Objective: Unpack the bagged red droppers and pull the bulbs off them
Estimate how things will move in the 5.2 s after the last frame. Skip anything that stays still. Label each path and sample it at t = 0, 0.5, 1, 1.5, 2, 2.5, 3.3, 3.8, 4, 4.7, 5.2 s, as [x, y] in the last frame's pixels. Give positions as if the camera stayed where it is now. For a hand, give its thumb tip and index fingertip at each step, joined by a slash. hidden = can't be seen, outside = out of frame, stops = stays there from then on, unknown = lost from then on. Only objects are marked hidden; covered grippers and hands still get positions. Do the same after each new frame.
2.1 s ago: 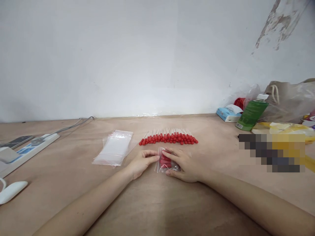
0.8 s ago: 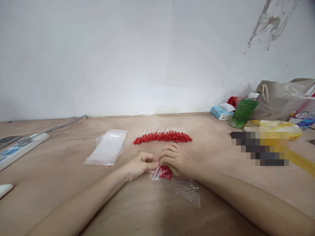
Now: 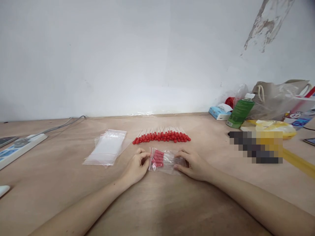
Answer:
bunch of red droppers: [162, 155] [163, 156] [163, 160] [158, 157] [136, 142] [133, 133] [137, 136] [137, 137] [137, 137] [137, 137] hidden
pair of red droppers: [162, 165] [163, 164] [164, 166] [163, 159] [163, 159] [163, 159] [163, 159] [163, 160] [161, 159] [132, 126] [138, 136]
left hand: [151, 159]/[155, 160] [160, 168]/[156, 159] [161, 168]/[159, 164] [153, 158]/[154, 156] [130, 141]/[130, 139] [131, 132]/[133, 131] [137, 137]/[136, 138] [157, 162]/[156, 161] [155, 161]/[154, 158] [130, 130]/[131, 128] [143, 148]/[146, 144]

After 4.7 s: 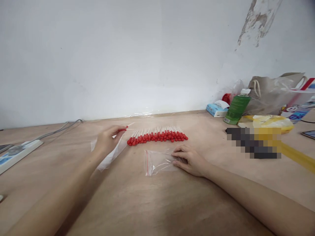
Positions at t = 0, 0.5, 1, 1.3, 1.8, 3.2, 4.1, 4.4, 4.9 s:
clear zip bag: [163, 163] [163, 162] [160, 166] [159, 168] [146, 156] [100, 148] stops
pair of red droppers: [127, 128] [132, 138] [132, 138] [132, 138] hidden hidden hidden hidden hidden
red dropper bulb: hidden hidden hidden hidden hidden [143, 137] [143, 160] [146, 159] [145, 163]
clear dropper tube: hidden hidden hidden hidden hidden [144, 131] [157, 158] [158, 158] [157, 162]
left hand: [125, 132]/[127, 130] [139, 150]/[143, 145] [151, 176]/[158, 160] [148, 164]/[152, 156] [135, 154]/[129, 154] [150, 138]/[146, 135] [144, 161]/[144, 159] [147, 164]/[149, 158] [147, 162]/[148, 167]
right hand: [175, 163]/[170, 156] [175, 164]/[171, 157] [175, 171]/[165, 156] [175, 172]/[166, 156] [177, 161]/[171, 155] [175, 164]/[168, 154] [164, 165]/[158, 148] [160, 160]/[157, 159] [162, 163]/[160, 165]

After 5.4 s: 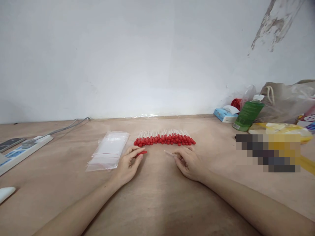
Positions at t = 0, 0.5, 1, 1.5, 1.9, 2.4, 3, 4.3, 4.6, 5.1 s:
red dropper bulb: [142, 153] [112, 147] [129, 150] stops
clear dropper tube: [171, 155] [167, 149] [165, 152] [166, 154] stops
red dropper bulb: hidden hidden hidden [159, 138] [158, 133] [156, 164] [156, 169] [123, 145] [126, 150] hidden
clear dropper tube: hidden hidden hidden hidden [166, 130] [168, 164] [167, 169] [170, 146] [168, 154] [168, 154]
left hand: [141, 155]/[146, 149] [114, 150]/[112, 147] [132, 150]/[129, 149] [165, 142]/[163, 137] [160, 134]/[160, 133] [152, 166]/[157, 164] [158, 172]/[160, 167] [122, 147]/[122, 142] [126, 152]/[125, 148] [145, 144]/[144, 140]
right hand: [177, 158]/[173, 156] [170, 153]/[168, 155] [163, 163]/[165, 157] [163, 164]/[163, 155] [171, 150]/[169, 149] [171, 166]/[166, 157] [169, 169]/[165, 167] [175, 149]/[175, 152] [170, 154]/[171, 155] [165, 162]/[166, 155]

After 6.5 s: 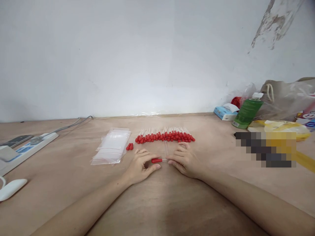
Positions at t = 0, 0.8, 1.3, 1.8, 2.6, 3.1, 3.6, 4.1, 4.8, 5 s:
red dropper bulb: [157, 161] [157, 163] [148, 154] [126, 136] hidden hidden hidden [129, 144] stops
clear dropper tube: [168, 160] [168, 164] [175, 150] [171, 145] [169, 150] [169, 150] [169, 150] hidden hidden hidden
red dropper bulb: hidden hidden hidden hidden [137, 139] [139, 134] [146, 145] [154, 153] [159, 159] [155, 158]
clear dropper tube: hidden hidden hidden hidden hidden [144, 130] [158, 137] [167, 152] [168, 159] [168, 158]
left hand: [159, 165]/[160, 158] [158, 163]/[159, 168] [148, 156]/[152, 154] [127, 138]/[124, 136] [138, 139]/[136, 137] [143, 135]/[141, 134] [145, 147]/[144, 141] [154, 154]/[157, 152] [158, 159]/[158, 163] [155, 158]/[153, 163]
right hand: [170, 161]/[166, 159] [172, 164]/[169, 165] [180, 152]/[176, 150] [175, 146]/[172, 148] [166, 159]/[167, 148] [170, 161]/[168, 148] [170, 161]/[168, 148] [170, 158]/[167, 147] [170, 160]/[169, 161] [173, 157]/[175, 161]

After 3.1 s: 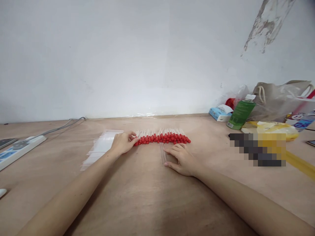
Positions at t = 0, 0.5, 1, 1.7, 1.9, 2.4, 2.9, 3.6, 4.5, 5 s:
red dropper bulb: [133, 137] [140, 148] [149, 157] [154, 164] [150, 162] [128, 139] [119, 148] stops
clear dropper tube: [139, 132] [154, 140] [162, 156] [164, 163] [164, 162] [169, 148] [165, 153] [165, 153] [165, 153] hidden
red dropper bulb: hidden hidden hidden hidden hidden hidden hidden [161, 136] [145, 152] [153, 162]
clear dropper tube: hidden hidden hidden hidden hidden hidden hidden [163, 131] [157, 144] [164, 161]
left hand: [138, 138]/[136, 137] [139, 150]/[138, 144] [149, 158]/[152, 156] [154, 163]/[153, 167] [150, 162]/[148, 167] [128, 143]/[130, 139] [122, 143]/[119, 146] [161, 139]/[164, 134] [142, 156]/[145, 150] [150, 166]/[155, 159]
right hand: [165, 164]/[163, 151] [166, 164]/[164, 151] [165, 162]/[162, 150] [165, 164]/[164, 165] [169, 161]/[171, 165] [174, 150]/[173, 151] [166, 163]/[166, 153] [168, 164]/[164, 152] [169, 158]/[167, 144] [166, 163]/[161, 158]

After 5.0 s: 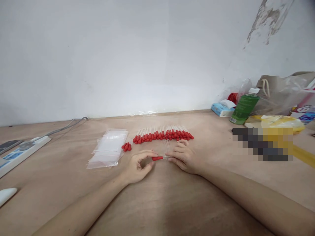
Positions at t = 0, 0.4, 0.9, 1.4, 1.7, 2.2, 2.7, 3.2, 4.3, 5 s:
red dropper bulb: [157, 159] [156, 161] [157, 165] [138, 144] [123, 139] [122, 145] hidden hidden [121, 145] [121, 145]
clear dropper tube: [168, 157] [167, 161] [168, 164] [175, 144] [173, 145] [171, 150] [171, 151] [171, 151] hidden hidden
red dropper bulb: hidden hidden hidden hidden hidden hidden [135, 140] [133, 137] [157, 155] [158, 160]
clear dropper tube: hidden hidden hidden hidden hidden hidden [138, 133] [138, 132] [169, 155] [168, 160]
left hand: [155, 163]/[159, 156] [159, 163]/[159, 163] [158, 166]/[159, 165] [136, 150]/[142, 142] [123, 142]/[117, 132] [122, 142]/[119, 138] [133, 138]/[132, 135] [132, 137]/[133, 132] [153, 157]/[155, 152] [158, 161]/[158, 164]
right hand: [170, 160]/[165, 155] [169, 163]/[166, 162] [171, 166]/[168, 166] [179, 147]/[175, 144] [178, 147]/[177, 148] [170, 155]/[170, 149] [172, 152]/[170, 143] [172, 151]/[170, 141] [170, 157]/[166, 152] [171, 160]/[169, 160]

